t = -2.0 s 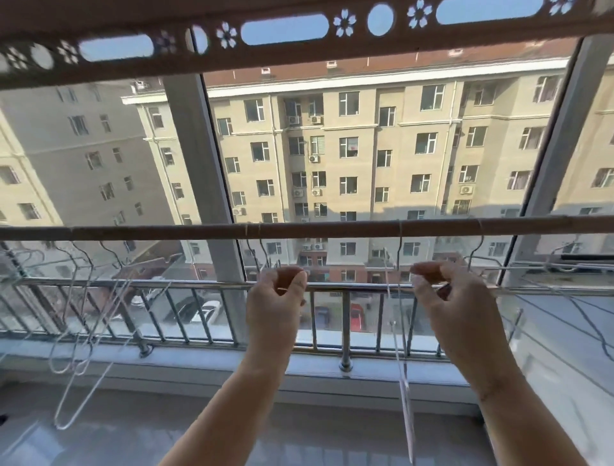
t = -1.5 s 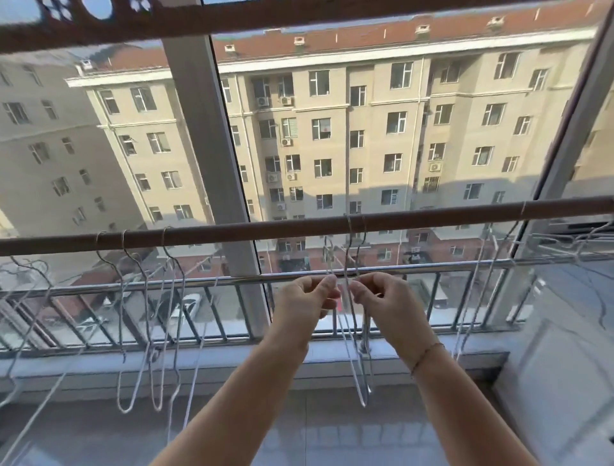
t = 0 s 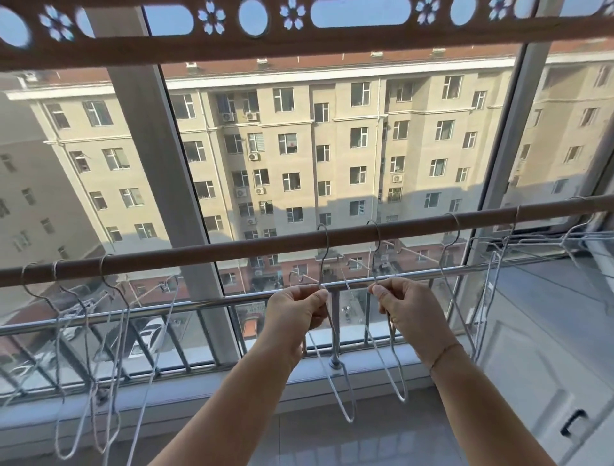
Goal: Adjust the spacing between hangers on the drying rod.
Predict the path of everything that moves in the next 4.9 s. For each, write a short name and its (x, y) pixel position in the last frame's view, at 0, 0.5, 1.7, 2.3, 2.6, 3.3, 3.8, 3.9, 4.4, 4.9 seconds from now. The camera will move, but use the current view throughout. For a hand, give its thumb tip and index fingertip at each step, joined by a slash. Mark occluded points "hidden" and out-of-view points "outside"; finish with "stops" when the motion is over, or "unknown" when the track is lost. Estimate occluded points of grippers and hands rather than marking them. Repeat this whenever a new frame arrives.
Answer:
white wire hanger: (328, 341) (323, 344) (321, 320) (321, 320) (321, 320) (321, 320) hidden hidden hidden hidden
white wire hanger: (384, 327) (382, 331) (354, 324) (354, 324) (354, 324) (354, 324) hidden hidden hidden hidden
long white wire hanger: (134, 370) (134, 370) (126, 415) (243, 369) (252, 363) (261, 379) (131, 386) (131, 386) hidden hidden
small pale wire hanger: (96, 365) (96, 365) (38, 402) (112, 370) (116, 368) (120, 370) outside outside stops
small white wire hanger: (67, 370) (67, 370) (49, 382) (51, 343) (51, 343) (51, 343) hidden hidden hidden hidden
long pale blue wire hanger: hidden hidden outside outside outside outside outside outside (5, 388) (28, 366)
left hand: (327, 293)/(329, 291) (313, 299)/(316, 296) (72, 345)/(81, 335) (155, 325)/(161, 311) (163, 321)/(164, 310) (172, 325)/(178, 309) (21, 340)/(23, 332) outside outside outside
right hand: (374, 283)/(370, 290) (375, 288)/(372, 296) (112, 351)/(114, 363) (224, 307)/(221, 316) (241, 307)/(234, 317) (246, 318)/(241, 327) (132, 332)/(153, 302) (64, 351)/(66, 329) (51, 352)/(65, 352) (95, 338)/(92, 351)

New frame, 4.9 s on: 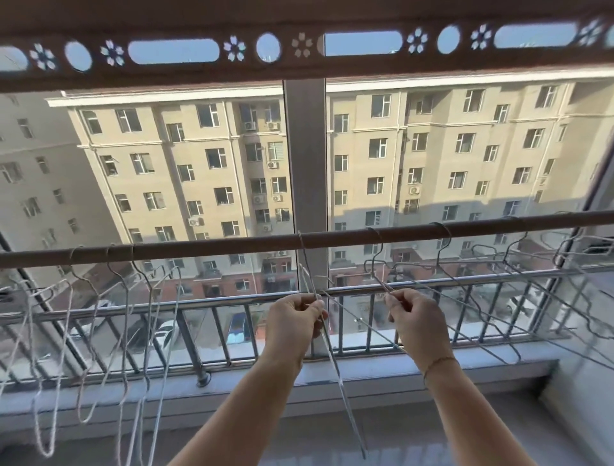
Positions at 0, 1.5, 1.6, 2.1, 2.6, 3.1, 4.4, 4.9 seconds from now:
long silver wire hanger: (326, 341) (217, 346) (217, 346) (217, 346) (217, 346) (217, 346) hidden hidden
pale blue wire hanger: (158, 365) (124, 374) (128, 371) (231, 357) (249, 349) (190, 377) hidden hidden
pink wire hanger: (132, 365) (111, 391) (116, 387) (159, 365) (165, 357) (261, 349) (261, 349) hidden
light pink wire hanger: (48, 360) (48, 360) (48, 360) (48, 360) (48, 360) (48, 360) (48, 360) outside
left hand: (320, 302)/(328, 301) (121, 323)/(127, 316) (126, 322)/(132, 314) (168, 310)/(173, 304) (174, 304)/(178, 297) (80, 303)/(81, 298) outside outside
right hand: (388, 294)/(385, 305) (127, 327)/(133, 334) (125, 331)/(130, 337) (228, 309)/(219, 312) (251, 306)/(246, 308) (157, 309)/(158, 298) outside outside

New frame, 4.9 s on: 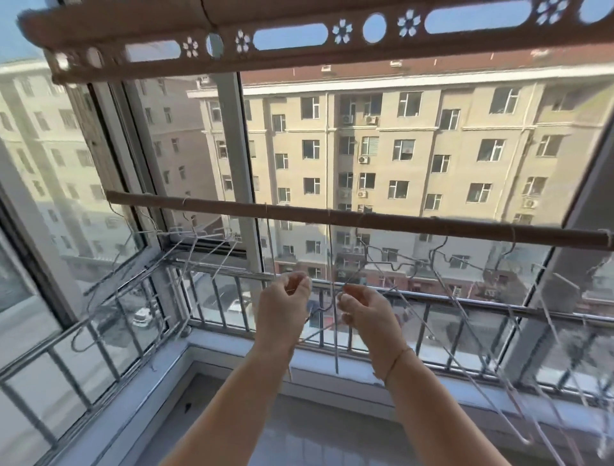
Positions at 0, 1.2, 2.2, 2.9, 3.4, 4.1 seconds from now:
light pink wire hanger: (276, 298) (179, 299) (140, 272) stops
white wire hanger: (333, 298) (306, 307) (292, 304) (282, 300) (280, 302) (285, 304)
gray wire hanger: (360, 288) (360, 288) (355, 307) (355, 307) (342, 309) (362, 319)
left hand: (303, 273)/(306, 272) (218, 258)/(211, 247) (297, 288)/(302, 292) (284, 283)/(288, 287) (282, 284)/(287, 287) (288, 283)/(291, 286)
right hand: (343, 297)/(340, 288) (318, 297)/(312, 293) (342, 294)/(330, 288) (340, 295)/(326, 288) (325, 287)/(309, 277) (348, 300)/(332, 296)

